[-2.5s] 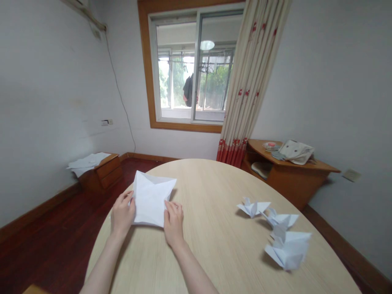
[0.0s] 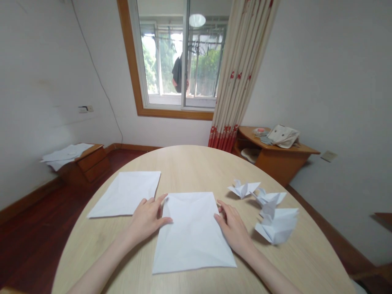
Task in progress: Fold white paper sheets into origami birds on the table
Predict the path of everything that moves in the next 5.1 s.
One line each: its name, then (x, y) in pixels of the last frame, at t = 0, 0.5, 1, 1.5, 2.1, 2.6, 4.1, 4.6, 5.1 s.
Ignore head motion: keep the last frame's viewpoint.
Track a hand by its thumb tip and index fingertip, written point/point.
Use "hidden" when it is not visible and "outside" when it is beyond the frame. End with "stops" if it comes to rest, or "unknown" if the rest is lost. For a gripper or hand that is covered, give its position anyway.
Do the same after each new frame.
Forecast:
white square paper sheet: (192, 229) (190, 226) (191, 228) (190, 235) (191, 241) (192, 240) (191, 232) stops
left hand: (171, 217)/(167, 195) (164, 214)/(162, 187) (166, 204)/(168, 192) (145, 196)/(171, 201) (173, 218)/(183, 228) (185, 240)/(194, 226) (190, 246)/(189, 216) (189, 257)/(191, 216) (179, 254)/(189, 215)
right hand: (218, 214)/(215, 202) (218, 216)/(217, 197) (217, 214)/(216, 201) (242, 216)/(219, 218) (209, 223)/(204, 230) (206, 244)/(193, 224) (198, 240)/(202, 213) (199, 240)/(206, 212) (198, 247)/(196, 217)

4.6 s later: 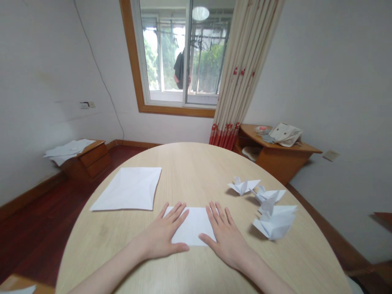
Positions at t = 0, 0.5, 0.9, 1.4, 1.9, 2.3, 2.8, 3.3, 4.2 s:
white square paper sheet: (193, 226) (191, 227) (192, 225) (192, 224) (192, 234) (190, 235) (187, 227) (187, 230) (195, 226)
left hand: (188, 249)/(191, 211) (179, 247)/(189, 210) (177, 239)/(186, 216) (178, 229)/(187, 219) (171, 216)/(183, 204) (168, 204)/(168, 184) (174, 208)/(177, 188) (178, 220)/(188, 207) (181, 223)/(190, 220)
right hand: (199, 234)/(205, 207) (198, 240)/(196, 212) (198, 254)/(197, 213) (198, 251)/(197, 211) (216, 227)/(203, 211) (225, 227)/(207, 212) (202, 231)/(191, 221) (201, 234)/(191, 225) (208, 221)/(206, 201)

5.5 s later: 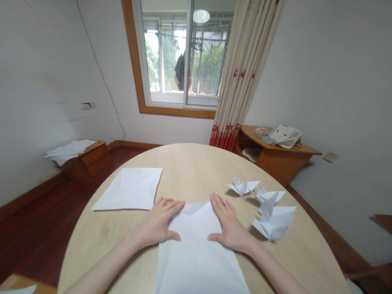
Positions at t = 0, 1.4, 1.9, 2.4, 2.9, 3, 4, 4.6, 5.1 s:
white square paper sheet: (196, 243) (195, 232) (194, 232) (194, 232) (195, 228) (194, 228) (192, 229) stops
left hand: (183, 243)/(186, 204) (169, 207)/(184, 193) (178, 216)/(184, 193) (182, 226)/(186, 218) (183, 233)/(191, 220) (183, 233)/(190, 221) (188, 230)/(195, 214) (189, 230)/(191, 211) (187, 255)/(191, 212)
right hand: (206, 237)/(210, 195) (217, 210)/(220, 188) (218, 215)/(212, 202) (215, 224)/(208, 215) (212, 224)/(205, 222) (211, 224)/(204, 222) (199, 234)/(192, 213) (197, 236)/(194, 212) (196, 242)/(193, 213)

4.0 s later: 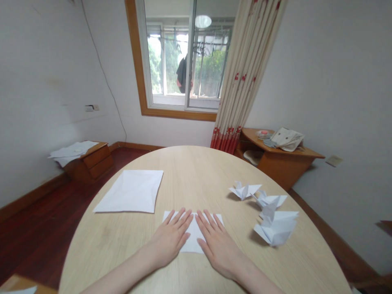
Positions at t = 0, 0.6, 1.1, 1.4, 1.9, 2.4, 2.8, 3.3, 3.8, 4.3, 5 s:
white square paper sheet: (193, 233) (193, 233) (191, 233) (192, 233) (192, 234) (193, 234) (192, 233) (190, 241) (191, 239) (194, 239) (194, 233)
left hand: (189, 234)/(195, 217) (190, 234)/(192, 215) (187, 260)/(192, 215) (182, 256)/(191, 216) (181, 255)/(192, 226) (181, 244)/(189, 237) (177, 229)/(187, 228) (175, 217)/(182, 207) (173, 211)/(178, 201) (178, 224)/(178, 203) (174, 224)/(181, 199)
right hand: (199, 238)/(193, 216) (197, 240)/(194, 216) (197, 247)/(194, 217) (197, 259)/(195, 218) (198, 258)/(193, 220) (198, 254)/(195, 223) (198, 254)/(195, 218) (220, 227)/(210, 208) (214, 229)/(204, 209) (204, 230)/(205, 211) (205, 223)/(208, 198)

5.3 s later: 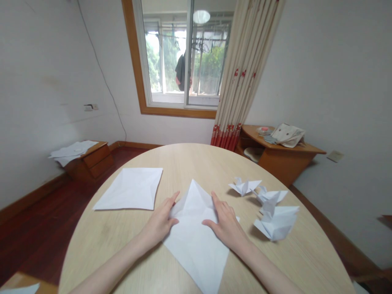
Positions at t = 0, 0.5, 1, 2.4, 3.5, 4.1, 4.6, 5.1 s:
white square paper sheet: (194, 229) (196, 231) (196, 236) (194, 241) (196, 235) (192, 241) (177, 247) (177, 247)
left hand: (173, 220)/(179, 192) (173, 216)/(179, 194) (174, 215)/(187, 201) (185, 228)/(193, 224) (187, 230)/(192, 214) (185, 229)/(187, 209) (183, 217)/(180, 224) (182, 216)/(179, 226)
right hand: (206, 217)/(212, 190) (214, 210)/(214, 190) (216, 213)/(203, 203) (203, 232)/(194, 221) (212, 217)/(208, 206) (216, 214)/(210, 208) (216, 220)/(204, 210) (214, 214)/(209, 215)

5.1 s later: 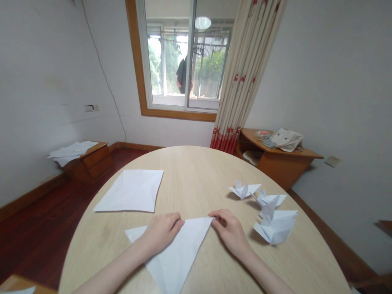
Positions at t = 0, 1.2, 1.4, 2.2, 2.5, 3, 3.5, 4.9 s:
white square paper sheet: (177, 250) (194, 242) (195, 241) (197, 234) (197, 233) (198, 234) (199, 234) (194, 232)
left hand: (182, 219)/(179, 228) (189, 238)/(196, 218) (191, 241)/(196, 218) (191, 260)/(192, 214) (191, 258)/(193, 214) (187, 245)/(192, 214) (180, 233)/(191, 214) (173, 213)/(181, 193)
right hand: (214, 217)/(209, 218) (206, 244)/(207, 216) (205, 241)/(209, 215) (206, 235)/(213, 210) (206, 234)/(210, 210) (204, 257)/(202, 214) (219, 229)/(205, 212) (216, 221)/(204, 210)

